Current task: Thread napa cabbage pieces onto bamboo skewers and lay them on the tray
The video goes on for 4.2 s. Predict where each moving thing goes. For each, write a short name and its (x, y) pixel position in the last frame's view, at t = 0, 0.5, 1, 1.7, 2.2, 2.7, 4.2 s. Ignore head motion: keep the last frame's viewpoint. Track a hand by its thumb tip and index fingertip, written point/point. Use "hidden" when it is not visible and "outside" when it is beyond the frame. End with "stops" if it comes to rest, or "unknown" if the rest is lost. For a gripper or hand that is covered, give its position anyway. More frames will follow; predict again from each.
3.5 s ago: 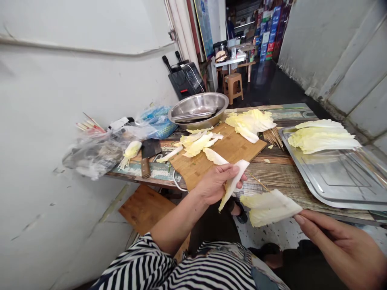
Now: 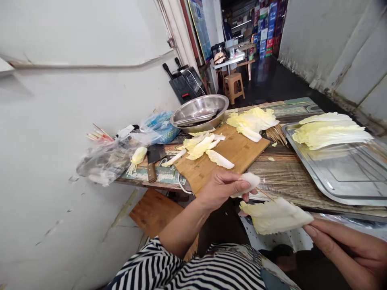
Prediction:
bamboo skewer with cabbage leaves: hidden (272, 211) (277, 209) (284, 208) hidden hidden (278, 196)
napa cabbage piece: (247, 183) (260, 192) (268, 192) (275, 192) hidden hidden (271, 183)
napa cabbage piece: (220, 159) (220, 159) (228, 160) (244, 184) (241, 182) (241, 181) (265, 170)
left hand: (253, 185)/(255, 192) (263, 189)/(262, 183) (232, 164)/(236, 165) (250, 168)/(251, 171) (251, 167)/(251, 173) (255, 174)/(252, 182) (260, 178)/(260, 161)

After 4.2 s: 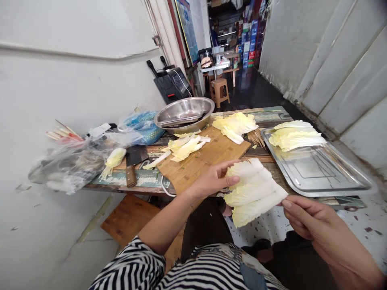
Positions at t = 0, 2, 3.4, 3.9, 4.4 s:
bamboo skewer with cabbage leaves: (256, 193) (290, 137) stops
left hand: (241, 177)/(241, 162) (190, 151)/(184, 138) (231, 163)/(235, 156) (264, 261)/(262, 257) (238, 215)/(235, 217)
right hand: (282, 201)/(277, 209) (264, 176)/(261, 174) (254, 215)/(256, 219) (257, 230)/(260, 230) (247, 240)/(249, 238)

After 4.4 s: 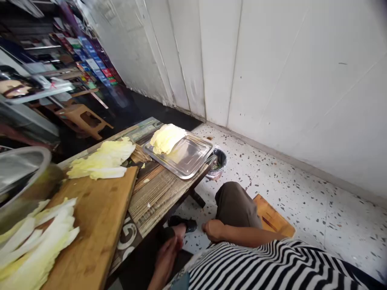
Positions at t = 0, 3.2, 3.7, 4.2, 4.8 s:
narrow napa cabbage piece: outside outside outside (151, 257) (91, 267)
left hand: (177, 229)/(178, 233) outside outside (151, 248)/(176, 243) (100, 251)/(123, 236)

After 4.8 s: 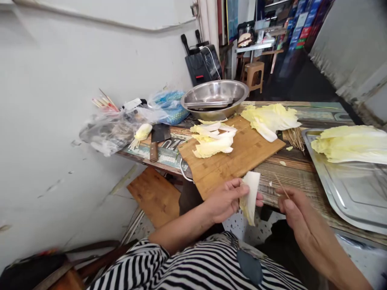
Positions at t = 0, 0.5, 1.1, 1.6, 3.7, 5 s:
narrow napa cabbage piece: (250, 196) (243, 194) (241, 192) (243, 192) (252, 196) (283, 206)
bamboo skewer: (282, 188) (271, 186) (272, 189) (272, 194) (277, 211) (290, 201)
left hand: (252, 189)/(254, 190) (249, 180)/(249, 185) (247, 178)/(247, 190) (250, 181)/(249, 193) (263, 194)/(258, 208) (223, 149)/(228, 146)
right hand: (283, 200)/(274, 194) (288, 213)/(273, 188) (295, 222)/(283, 194) (297, 224)/(281, 196) (296, 225)/(283, 214) (309, 230)/(303, 228)

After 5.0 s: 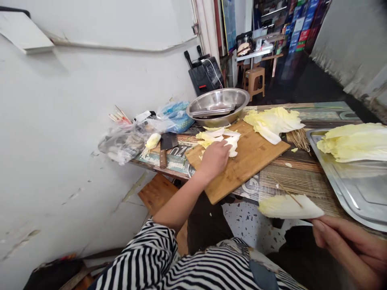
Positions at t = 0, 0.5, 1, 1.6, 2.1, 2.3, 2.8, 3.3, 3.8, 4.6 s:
narrow napa cabbage piece: (290, 207) (287, 206) (283, 205) (282, 203) (280, 208) (283, 209) (283, 211) (286, 216) (283, 222) hidden
bamboo skewer: (296, 202) (292, 202) (288, 202) (288, 199) (287, 202) (288, 204) (288, 205) (290, 208) (289, 208) hidden
broad napa cabbage piece: (223, 150) (227, 148) (234, 158) (235, 161) (244, 187) (241, 188) (242, 189) (247, 189) (252, 192) hidden
left hand: (228, 153)/(232, 151) (226, 142)/(229, 144) (228, 160)/(235, 160) (239, 165)/(239, 165) (256, 173)/(256, 179) (253, 173)/(252, 181) (253, 175)/(253, 182) (261, 182)/(258, 189) (267, 188)/(262, 198) (246, 169)/(247, 164)

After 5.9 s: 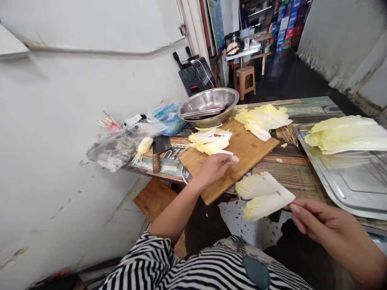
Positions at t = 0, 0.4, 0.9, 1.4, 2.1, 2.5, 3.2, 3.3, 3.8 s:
narrow napa cabbage piece: (268, 205) (267, 208) (269, 209) (269, 211) (270, 216) (270, 217) (269, 199) (276, 190) (283, 182)
bamboo skewer: (279, 194) (278, 196) (279, 197) (279, 199) (282, 199) (281, 202) (279, 189) (287, 185) (291, 177)
broad napa cabbage piece: (257, 186) (255, 188) (256, 188) (256, 190) (257, 192) (256, 194) (259, 181) (268, 175) (276, 166)
small napa cabbage piece: (230, 159) (234, 176) (237, 178) (240, 178) (242, 180) (242, 181) (251, 169) (259, 162) (268, 153)
left hand: (234, 163)/(233, 166) (248, 168)/(244, 175) (250, 168)/(247, 175) (253, 171)/(246, 179) (252, 175)/(249, 177) (258, 180)/(253, 180) (255, 170)/(253, 164) (244, 161)/(243, 154) (235, 161)/(244, 154)
right hand: (290, 206)/(296, 228) (288, 208)/(291, 227) (289, 210)/(294, 230) (290, 212)/(293, 229) (297, 218)/(286, 220) (296, 218)/(285, 221) (288, 203)/(286, 214) (295, 200)/(294, 210) (299, 198)/(298, 208)

